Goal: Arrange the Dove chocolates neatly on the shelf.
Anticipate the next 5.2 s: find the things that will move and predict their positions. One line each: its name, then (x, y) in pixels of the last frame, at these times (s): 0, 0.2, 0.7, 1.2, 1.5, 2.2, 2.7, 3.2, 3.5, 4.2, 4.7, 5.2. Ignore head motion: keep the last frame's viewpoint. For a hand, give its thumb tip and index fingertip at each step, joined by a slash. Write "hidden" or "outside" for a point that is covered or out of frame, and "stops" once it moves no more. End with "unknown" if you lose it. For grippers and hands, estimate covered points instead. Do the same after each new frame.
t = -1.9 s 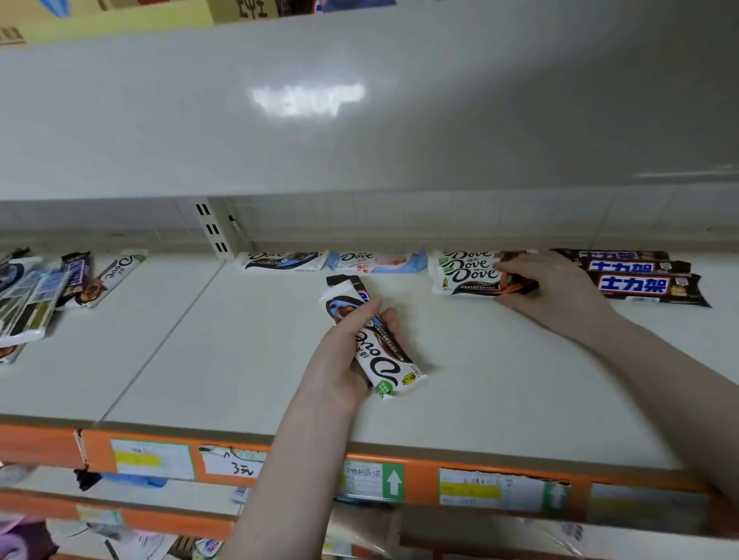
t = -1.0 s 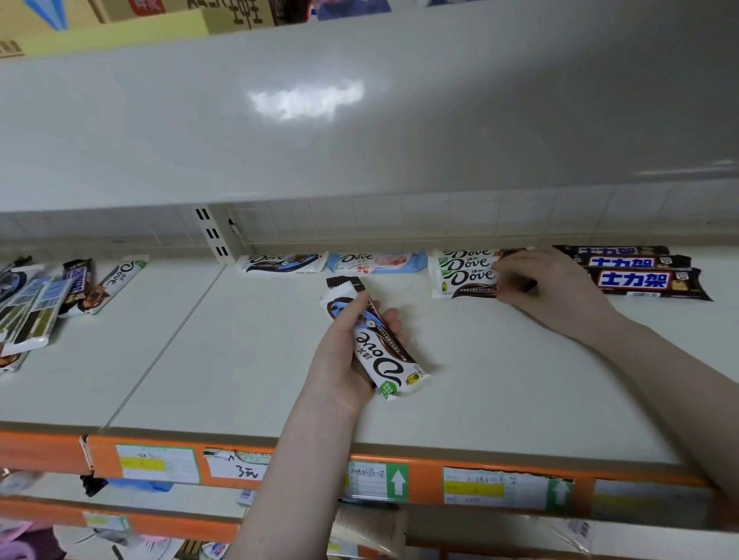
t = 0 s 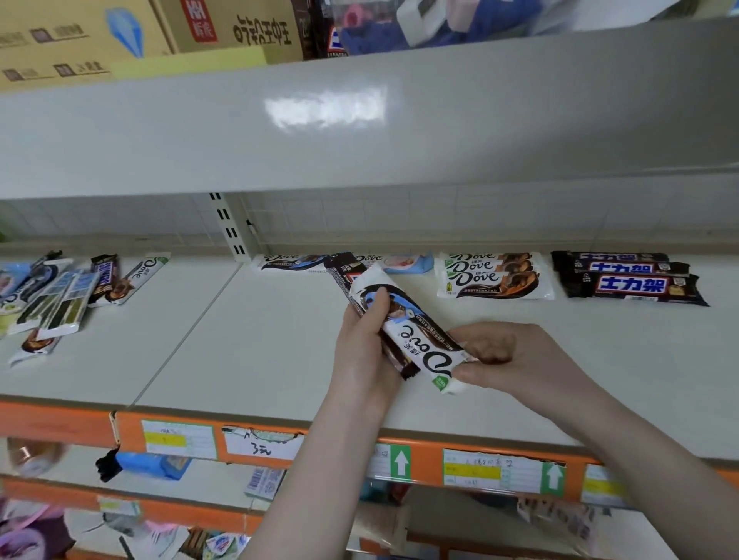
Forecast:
white, brown and blue Dove bar: (412, 329) (398, 347) (375, 333) (318, 332) (287, 326) (296, 264) (293, 269) (289, 268) stops
brown Snickers bar: (372, 315) (351, 321) (331, 331) (253, 337) (220, 333) (198, 327) (199, 329) (202, 327) (235, 314) (663, 345) (688, 332) (670, 325)
left hand: (395, 291)/(402, 285) (393, 309)/(385, 304) (374, 332)/(366, 318) (286, 336)/(285, 323) (246, 311)/(252, 314) (201, 300)/(215, 305) (204, 304)/(217, 306) (179, 300)/(217, 297) (218, 288)/(251, 288) (690, 378)/(670, 323) (675, 309)/(651, 301) (629, 309)/(628, 301)
right hand: (449, 369)/(445, 339) (434, 362)/(424, 338) (384, 339)/(379, 334) (339, 327)/(329, 295) (304, 350)/(295, 310) (303, 269)/(306, 263) (305, 277)/(303, 259) (305, 273)/(302, 256) (337, 284)/(338, 265) (703, 327)/(685, 313) (716, 356)/(709, 308) (702, 359)/(696, 309)

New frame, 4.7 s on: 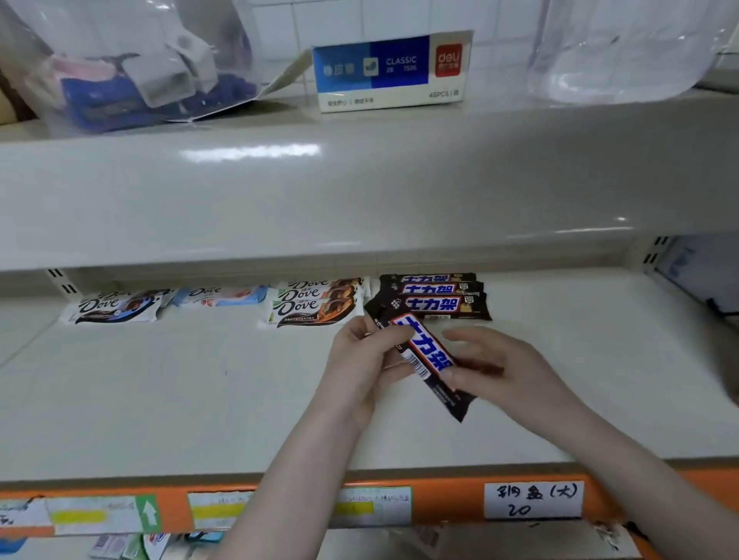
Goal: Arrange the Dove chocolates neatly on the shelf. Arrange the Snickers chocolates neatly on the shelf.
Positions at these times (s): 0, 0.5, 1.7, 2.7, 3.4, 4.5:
brown Snickers bar: (423, 352) (427, 344) (440, 314) hidden hidden hidden
left hand: (415, 331)/(401, 324) (395, 332)/(391, 325) (417, 324)/(402, 292) outside outside outside
right hand: (438, 373)/(438, 329) (462, 371)/(453, 327) (466, 327)/(459, 307) outside outside outside

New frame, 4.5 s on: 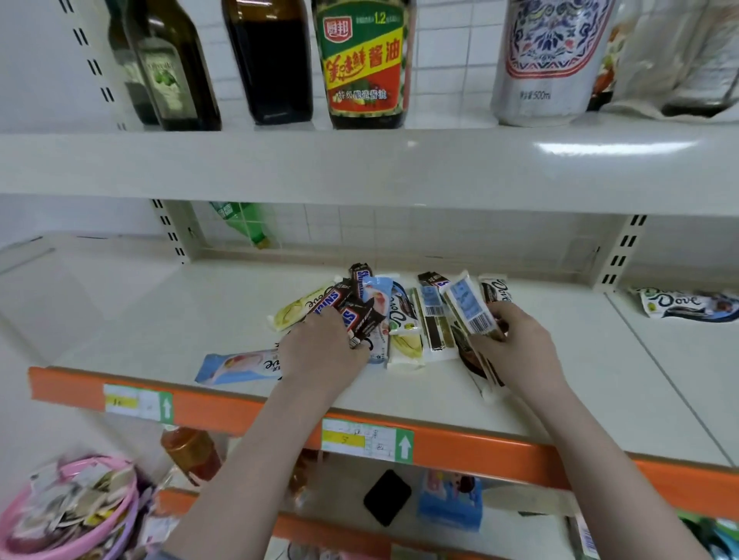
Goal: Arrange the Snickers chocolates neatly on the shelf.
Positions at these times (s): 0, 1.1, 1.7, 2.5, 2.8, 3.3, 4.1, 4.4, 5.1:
white, brown and blue Dove bar: (477, 318) outside outside outside outside (713, 318) (707, 317) (707, 317) (714, 319)
brown Snickers bar: (331, 306) (604, 384) outside outside (728, 346) (662, 316) (656, 315) (657, 316) outside
brown Snickers bar: (354, 321) (580, 381) outside outside (708, 343) (645, 313) (641, 314) (641, 314) (729, 364)
left hand: (359, 333)/(331, 320) (642, 363)/(611, 355) outside outside (735, 345)/(725, 327) (660, 321)/(660, 309) (661, 311)/(664, 306) (661, 309)/(665, 304) (714, 301)/outside
right hand: (477, 333)/(475, 317) outside outside outside outside outside outside outside outside

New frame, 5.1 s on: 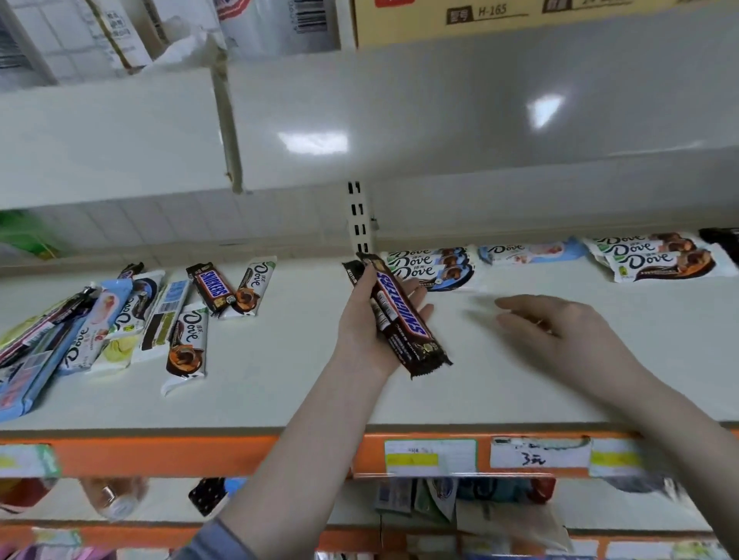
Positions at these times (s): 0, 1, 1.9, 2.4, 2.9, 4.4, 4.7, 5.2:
brown Snickers bar: (404, 314) outside outside outside outside outside outside outside
brown Snickers bar: (387, 323) (734, 352) outside outside outside outside outside outside
left hand: (378, 264)/(409, 278) outside outside outside outside outside outside outside
right hand: (500, 316)/(491, 300) outside outside outside outside outside outside outside

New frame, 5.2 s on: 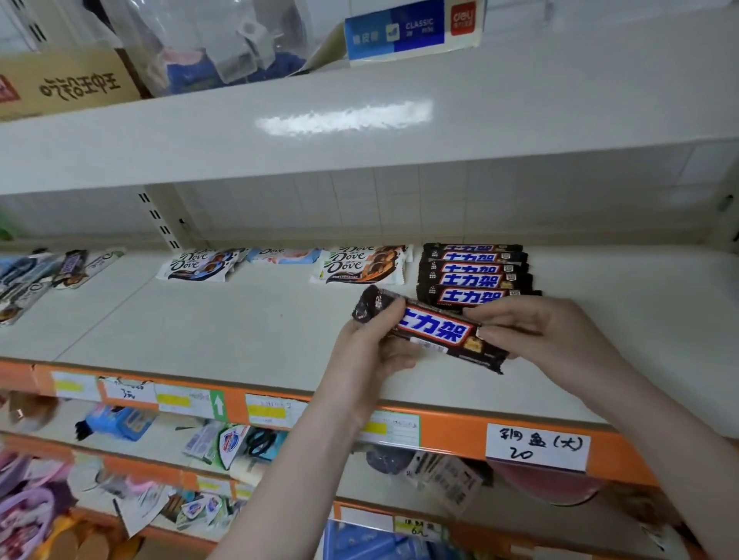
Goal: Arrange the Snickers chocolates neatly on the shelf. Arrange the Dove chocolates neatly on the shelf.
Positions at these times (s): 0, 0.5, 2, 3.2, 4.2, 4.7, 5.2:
brown Snickers bar: (433, 328) (472, 331) hidden hidden hidden hidden hidden
white, brown and blue Dove bar: hidden hidden (24, 276) (24, 276) (27, 284) (25, 286) (5, 295)
left hand: (408, 302)/(419, 310) (443, 333)/(431, 304) (94, 381)/(70, 354) outside outside outside outside
right hand: (477, 330)/(468, 318) (506, 353)/(497, 308) (161, 363)/(181, 325) outside/(2, 283) (3, 301)/(27, 278) (3, 306)/(25, 288) outside

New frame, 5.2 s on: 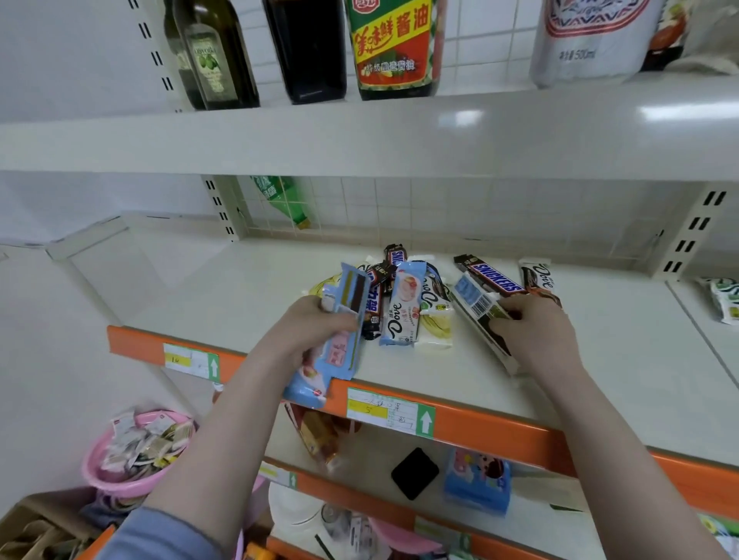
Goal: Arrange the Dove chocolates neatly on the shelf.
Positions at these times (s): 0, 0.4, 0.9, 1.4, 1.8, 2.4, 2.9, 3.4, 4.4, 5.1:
white, brown and blue Dove bar: (485, 320) (496, 324) (542, 372) outside outside outside outside outside outside outside
light blue and pink Dove bar: (345, 322) (369, 339) (442, 381) outside outside outside outside outside outside outside
light blue and pink Dove bar: (313, 372) (378, 375) (455, 427) outside outside outside outside outside outside outside
left hand: (357, 325)/(349, 323) (380, 321)/(389, 320) (485, 345)/(483, 347) outside outside outside (725, 304)/outside (728, 301)/outside outside outside
right hand: (500, 323)/(488, 320) (517, 331)/(499, 313) (593, 384)/(570, 364) outside outside outside outside outside outside outside

